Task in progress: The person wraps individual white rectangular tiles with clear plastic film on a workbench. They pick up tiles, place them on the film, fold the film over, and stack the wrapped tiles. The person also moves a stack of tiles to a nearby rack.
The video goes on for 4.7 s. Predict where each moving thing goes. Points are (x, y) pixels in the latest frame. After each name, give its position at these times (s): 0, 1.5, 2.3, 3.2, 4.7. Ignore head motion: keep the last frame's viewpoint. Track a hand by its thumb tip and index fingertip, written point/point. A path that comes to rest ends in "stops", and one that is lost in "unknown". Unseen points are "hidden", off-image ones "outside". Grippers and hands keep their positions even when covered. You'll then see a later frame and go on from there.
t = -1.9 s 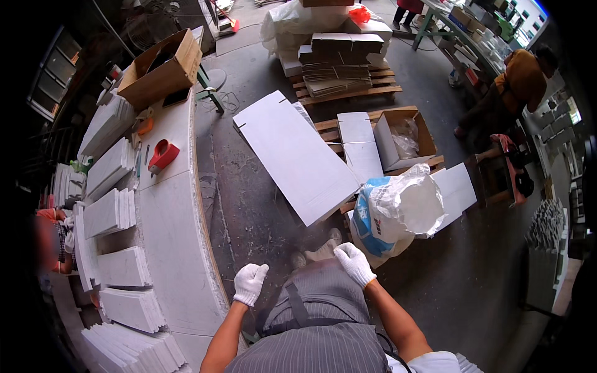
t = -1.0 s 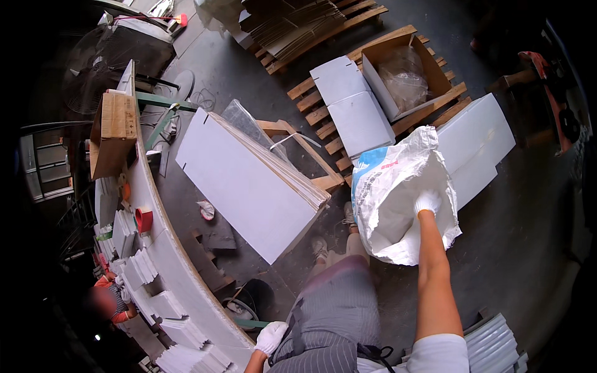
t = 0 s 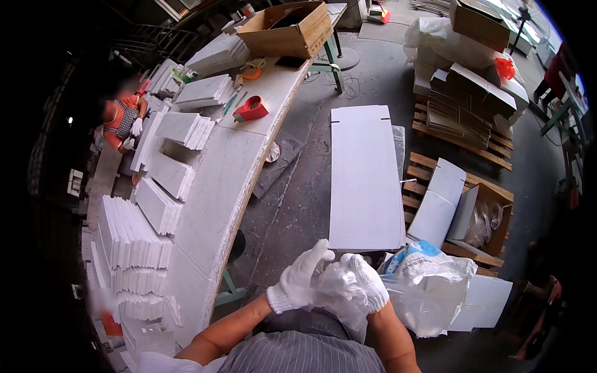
clear plastic film sheet: (340, 291) (144, 244) (159, 211) (150, 219) (161, 208)
left hand: (332, 298)/(327, 250) (163, 222)/(155, 220) (149, 222)/(146, 225) (160, 208)/(159, 209) (166, 195)/(151, 198)
right hand: (344, 267)/(337, 263) (155, 231)/(158, 210) (169, 183)/(174, 192) (156, 194)/(159, 200) (156, 192)/(159, 197)

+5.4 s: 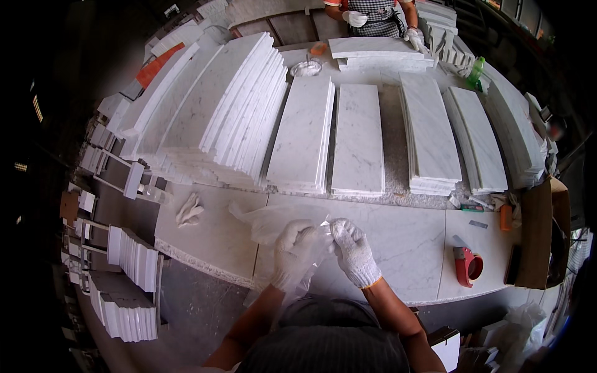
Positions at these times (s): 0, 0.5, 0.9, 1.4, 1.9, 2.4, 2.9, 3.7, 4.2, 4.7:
clear plastic film sheet: (294, 238) (304, 252) (302, 223) (304, 227) (321, 235) (334, 276) (358, 290) (346, 273) (341, 262) (355, 245)
clear plastic film sheet: hidden hidden hidden hidden hidden (264, 298) (277, 316) (269, 150) (261, 154) (261, 154)
left hand: (320, 238)/(313, 225) (309, 247)/(314, 227) (303, 254)/(306, 238) (314, 235)/(309, 236) (288, 223)/(287, 221) (234, 235)/(232, 232) (299, 308)/(300, 305) (284, 144)/(273, 135) (291, 158)/(280, 147) (351, 188)/(339, 174)
right hand: (334, 225)/(326, 228) (341, 221)/(334, 228) (348, 216)/(340, 223) (337, 238)/(338, 227) (368, 227)/(360, 225) (454, 236)/(445, 234) (475, 243)/(465, 238) (428, 264)/(423, 265) (407, 259)/(404, 262) (374, 209)/(391, 192)

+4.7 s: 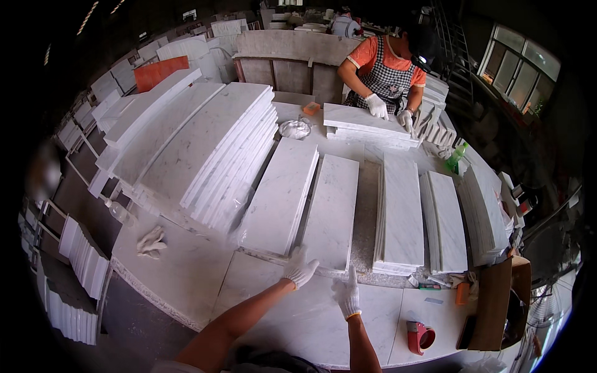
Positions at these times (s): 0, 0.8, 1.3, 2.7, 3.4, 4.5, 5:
clear plastic film sheet: (312, 312) (309, 308) (315, 310) outside outside outside (306, 333)
white marble tile: (332, 211) (331, 208) (335, 203) (332, 335) (295, 320) stops
left hand: (315, 261)/(305, 245) (320, 251)/(307, 247) (320, 240)/(315, 245) (304, 330)/(314, 331) (282, 329)/(287, 324) (224, 287)/(215, 274) (294, 338)/(295, 330)
right hand: (334, 282)/(353, 268) (330, 279)/(347, 266) (340, 276)/(346, 267) (411, 370)/(398, 360) outside (419, 351)/(404, 344) (389, 310)/(372, 302)

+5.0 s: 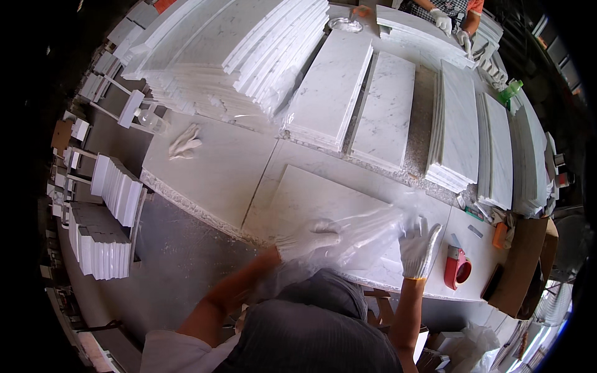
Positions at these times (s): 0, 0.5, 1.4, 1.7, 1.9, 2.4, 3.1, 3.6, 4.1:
clear plastic film sheet: (350, 238) (350, 218) (346, 214) (345, 223) (349, 221) (328, 223) (328, 231) (341, 237) (345, 241)
left hand: (339, 241)/(340, 232) (346, 223)/(347, 218) (302, 185)/(288, 166) (320, 211)/(314, 208) (318, 181)/(314, 177) (357, 227)/(362, 213) (357, 227)/(363, 212) (372, 243)/(384, 230) (380, 254)/(392, 238)
right hand: (440, 225)/(422, 213) (364, 231)/(361, 230) (389, 241)/(386, 243) (401, 251)/(396, 258) (403, 262)/(397, 268) (361, 274)/(362, 267) (348, 252)/(344, 255) (385, 300)/(383, 299) (395, 289)/(406, 285)

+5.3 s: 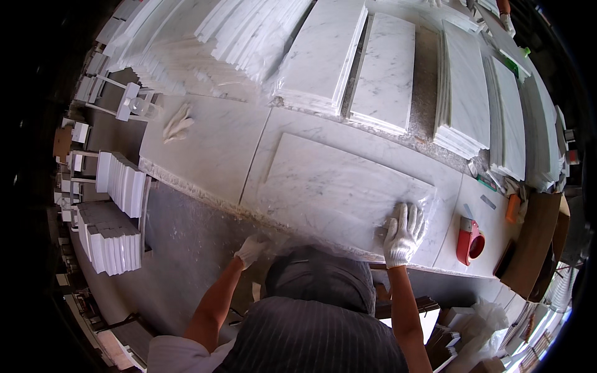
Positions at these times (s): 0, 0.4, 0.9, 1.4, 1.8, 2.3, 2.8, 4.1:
left hand: (270, 244)/(271, 239) (270, 238)/(273, 236) (273, 243)/(274, 239) (268, 240)/(268, 238) (268, 219)/(267, 216) (364, 211)/(372, 190) (269, 177)/(254, 170) (280, 179)/(272, 168)

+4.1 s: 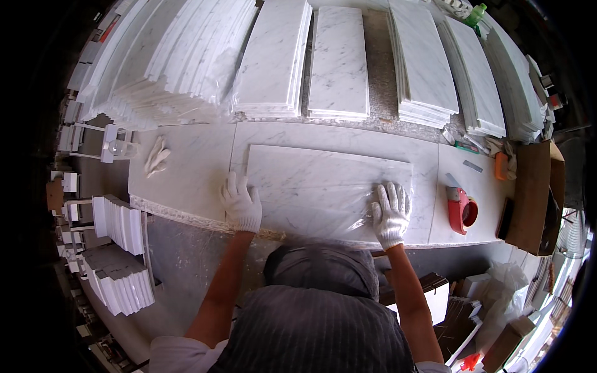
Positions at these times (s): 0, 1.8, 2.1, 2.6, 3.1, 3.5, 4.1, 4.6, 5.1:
clear plastic film sheet: (317, 203) (332, 199) (334, 196) (338, 195) (340, 196) (334, 199) (328, 198) (350, 216) (357, 225)
white marble tile: (339, 59) (343, 60) (346, 57) (345, 55) (342, 56) (327, 46) (304, 54) (330, 157) (323, 188)
left hand: (257, 189)/(247, 180) (334, 68)/(311, 61) (343, 66)/(322, 54) (378, 66)/(345, 47) (363, 74)/(352, 45) (334, 42)/(322, 34) (295, 39)/(300, 39) (283, 163)/(295, 152) (296, 180)/(306, 175)
right hand: (376, 204)/(383, 187) (372, 211)/(378, 195) (372, 210)/(377, 194) (372, 208)/(378, 192) (371, 206)/(378, 191) (373, 210)/(379, 195) (374, 207)/(379, 190) (394, 200)/(402, 185) (427, 199)/(424, 186)

